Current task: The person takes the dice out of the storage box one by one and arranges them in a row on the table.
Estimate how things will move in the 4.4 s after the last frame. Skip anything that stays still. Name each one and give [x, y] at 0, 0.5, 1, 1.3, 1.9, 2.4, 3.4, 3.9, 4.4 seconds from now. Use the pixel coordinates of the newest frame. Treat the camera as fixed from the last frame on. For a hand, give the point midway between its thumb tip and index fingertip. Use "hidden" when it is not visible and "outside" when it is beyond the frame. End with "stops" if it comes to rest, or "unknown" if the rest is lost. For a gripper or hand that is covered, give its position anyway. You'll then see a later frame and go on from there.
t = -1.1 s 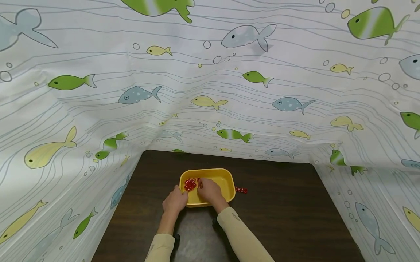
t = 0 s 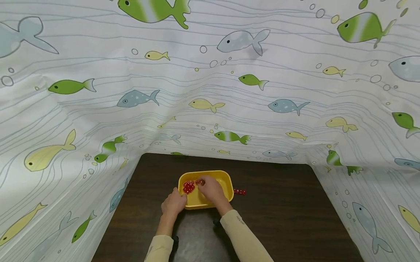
red die with white dots: [202, 183] [211, 182] [221, 179] [227, 178] [238, 179] [248, 182] [251, 190] stops
right hand: [194, 186] [201, 183] [211, 180] [217, 178] [229, 179] [240, 182] [246, 191] stops

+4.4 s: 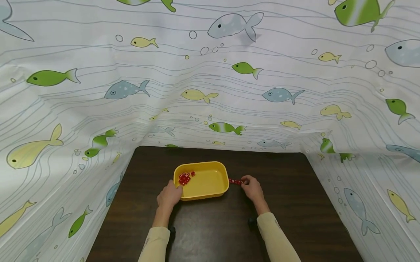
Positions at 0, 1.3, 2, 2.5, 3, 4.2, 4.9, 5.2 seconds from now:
right hand: [239, 183] [224, 171] [202, 175] [192, 176] [190, 179] [191, 183] [191, 180] [193, 178]

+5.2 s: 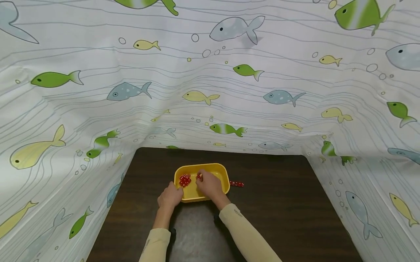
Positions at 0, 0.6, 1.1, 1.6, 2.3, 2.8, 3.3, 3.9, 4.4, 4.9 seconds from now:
red die with white dots: [199, 176] [207, 173] [217, 171] [228, 170] [244, 173] [249, 180] [248, 182] [247, 184] stops
right hand: [193, 180] [200, 175] [211, 172] [223, 171] [239, 174] [244, 181] [243, 184] [243, 186] [243, 186] [246, 181]

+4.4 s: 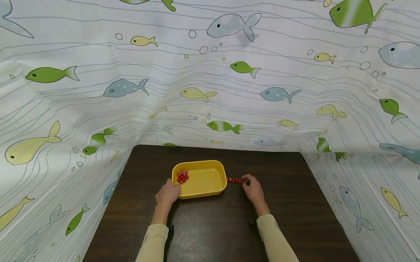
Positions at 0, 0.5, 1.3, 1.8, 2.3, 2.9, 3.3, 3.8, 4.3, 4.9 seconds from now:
right hand: [240, 182] [242, 178] [215, 170] [193, 178] [183, 179] [183, 181] [183, 182] [184, 184] stops

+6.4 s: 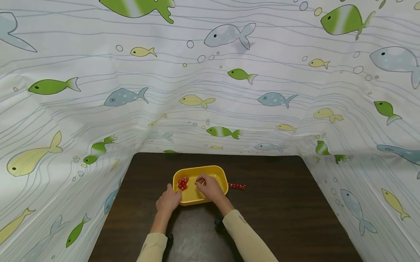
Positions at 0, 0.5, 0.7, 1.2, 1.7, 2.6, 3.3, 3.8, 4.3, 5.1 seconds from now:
red die with white dots: [201, 181] [209, 180] [213, 178] [225, 174] [238, 175] [253, 181] [251, 186] [249, 186] [249, 186] hidden
right hand: [192, 184] [200, 182] [204, 180] [215, 174] [229, 173] [246, 181] [246, 187] [244, 187] [246, 187] [236, 176]

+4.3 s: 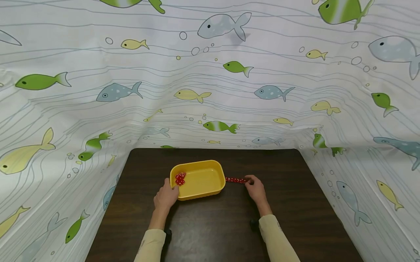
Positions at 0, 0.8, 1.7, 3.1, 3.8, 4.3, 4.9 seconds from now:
red die with white dots: hidden hidden [181, 181] [183, 180] [184, 181] [186, 178] [194, 174]
right hand: [243, 181] [233, 171] [191, 174] [179, 184] [179, 185] [180, 183] [188, 178]

